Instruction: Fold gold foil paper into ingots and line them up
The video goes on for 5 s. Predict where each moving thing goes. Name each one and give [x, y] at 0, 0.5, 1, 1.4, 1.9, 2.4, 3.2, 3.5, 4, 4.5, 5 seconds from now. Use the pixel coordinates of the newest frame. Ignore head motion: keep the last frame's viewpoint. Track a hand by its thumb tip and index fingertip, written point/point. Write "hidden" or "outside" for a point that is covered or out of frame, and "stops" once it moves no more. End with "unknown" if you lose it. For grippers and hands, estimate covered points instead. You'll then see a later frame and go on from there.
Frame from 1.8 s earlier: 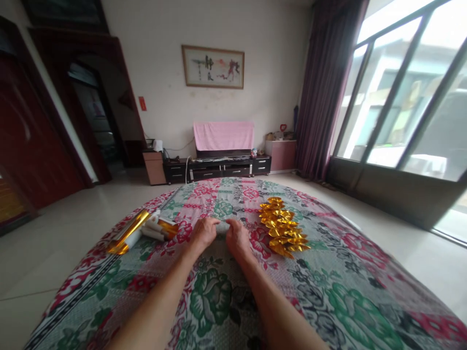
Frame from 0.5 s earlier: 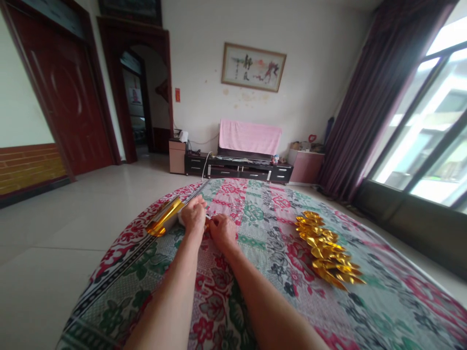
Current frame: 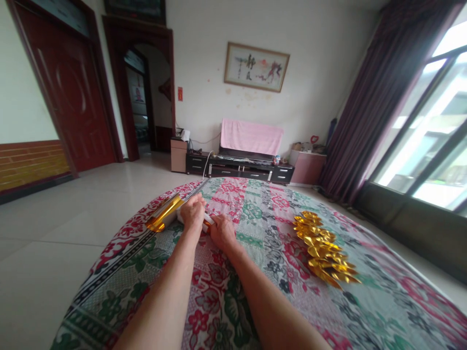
gold foil sheet with white backing: [208, 223] [237, 229] [254, 236] [256, 236] [256, 233] [261, 230] [259, 228] [259, 229] [262, 226] [258, 230] [260, 233]
left hand: [199, 203]/[201, 194] [213, 202]/[216, 196] [249, 232]/[248, 219] [250, 239]/[249, 240] [249, 239]/[249, 238] [255, 232]/[252, 230] [250, 222]/[254, 219] [251, 223]/[257, 214] [259, 226]/[257, 220] [258, 225]/[258, 223] [258, 227]/[261, 223]
right hand: [215, 225]/[209, 226] [247, 228]/[238, 230] [266, 231]/[257, 225] [267, 228]/[257, 226] [267, 228]/[258, 228] [272, 227]/[263, 224] [265, 232]/[258, 231] [265, 230]/[260, 227] [267, 228]/[268, 217] [267, 228]/[262, 220] [269, 226]/[262, 226]

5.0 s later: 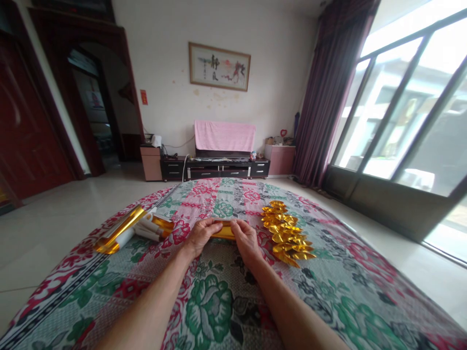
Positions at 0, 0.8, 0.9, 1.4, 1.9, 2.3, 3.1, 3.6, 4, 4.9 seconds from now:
left hand: [222, 226]/[226, 221] [220, 222]/[223, 219] [221, 222]/[223, 219] [221, 222]/[224, 218] [221, 221]/[224, 218] [220, 221]/[224, 218] [220, 220]/[223, 217] [219, 224]/[222, 226] [216, 231]/[219, 233] [217, 232]/[219, 232]
right hand: [231, 222]/[227, 224] [230, 223]/[227, 221] [231, 222]/[228, 221] [232, 222]/[228, 222] [232, 222]/[229, 221] [232, 222]/[229, 221] [233, 221]/[229, 220] [234, 225]/[231, 225] [233, 232]/[229, 233] [232, 233]/[230, 233]

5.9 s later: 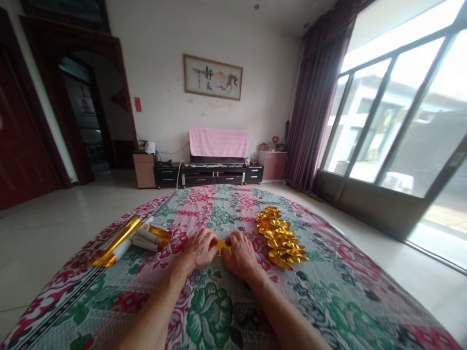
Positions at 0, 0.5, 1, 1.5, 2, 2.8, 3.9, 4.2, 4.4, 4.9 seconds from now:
left hand: [215, 247]/[216, 244] [211, 250]/[216, 246] [205, 252]/[216, 247] [222, 248]/[217, 245] [217, 250]/[217, 246] [216, 249]/[218, 244] [215, 251]/[217, 245] [216, 250]/[218, 245] [215, 251]/[218, 245] [210, 253]/[217, 245]

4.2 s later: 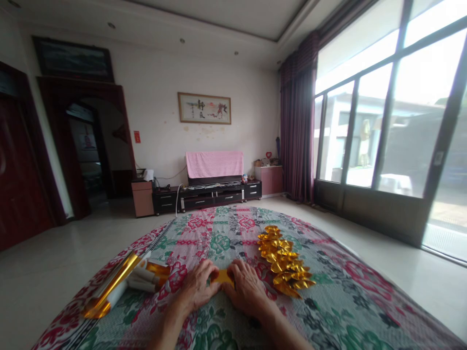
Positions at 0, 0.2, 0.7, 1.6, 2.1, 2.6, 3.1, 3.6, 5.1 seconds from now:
left hand: [218, 283]/[220, 276] [217, 284]/[220, 276] [211, 287]/[219, 277] [213, 286]/[216, 278] [208, 288]/[217, 270] [209, 287]/[216, 262] [210, 288]/[216, 258] [214, 281]/[213, 249] [217, 270]/[219, 257]
right hand: [228, 282]/[229, 276] [230, 284]/[230, 277] [232, 284]/[230, 277] [233, 285]/[230, 277] [230, 279]/[231, 266] [230, 279]/[229, 270] [229, 277]/[226, 267] [228, 270]/[226, 256] [229, 264]/[231, 266]

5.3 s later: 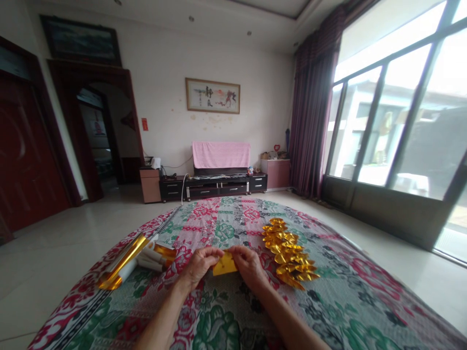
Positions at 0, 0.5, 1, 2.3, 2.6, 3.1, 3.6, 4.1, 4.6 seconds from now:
gold foil sheet with white backing: [225, 263] [223, 265] [219, 262] [225, 250] stops
left hand: [220, 258]/[224, 254] [218, 259]/[223, 255] [215, 258]/[220, 254] [220, 253]/[221, 251] [220, 253]/[221, 252] [220, 252]/[221, 251] [220, 251]/[218, 235] stops
right hand: [233, 252]/[229, 254] [234, 259]/[223, 257] [231, 265]/[222, 259] [228, 255]/[222, 253] stops

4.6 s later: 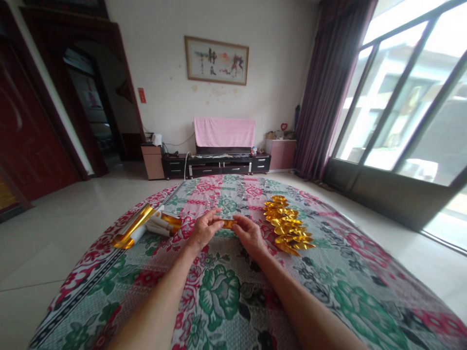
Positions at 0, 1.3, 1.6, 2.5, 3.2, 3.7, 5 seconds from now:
left hand: [224, 222]/[222, 209] [223, 223]/[225, 221] [224, 223]/[225, 222] [225, 231]/[229, 228] [223, 226]/[226, 229] [228, 239]/[231, 237] [225, 229]/[228, 224]
right hand: [232, 225]/[232, 218] [233, 224]/[232, 221] [234, 223]/[232, 220] [235, 233]/[231, 231] [236, 238]/[231, 239] [236, 238]/[231, 238] [235, 227]/[233, 227]

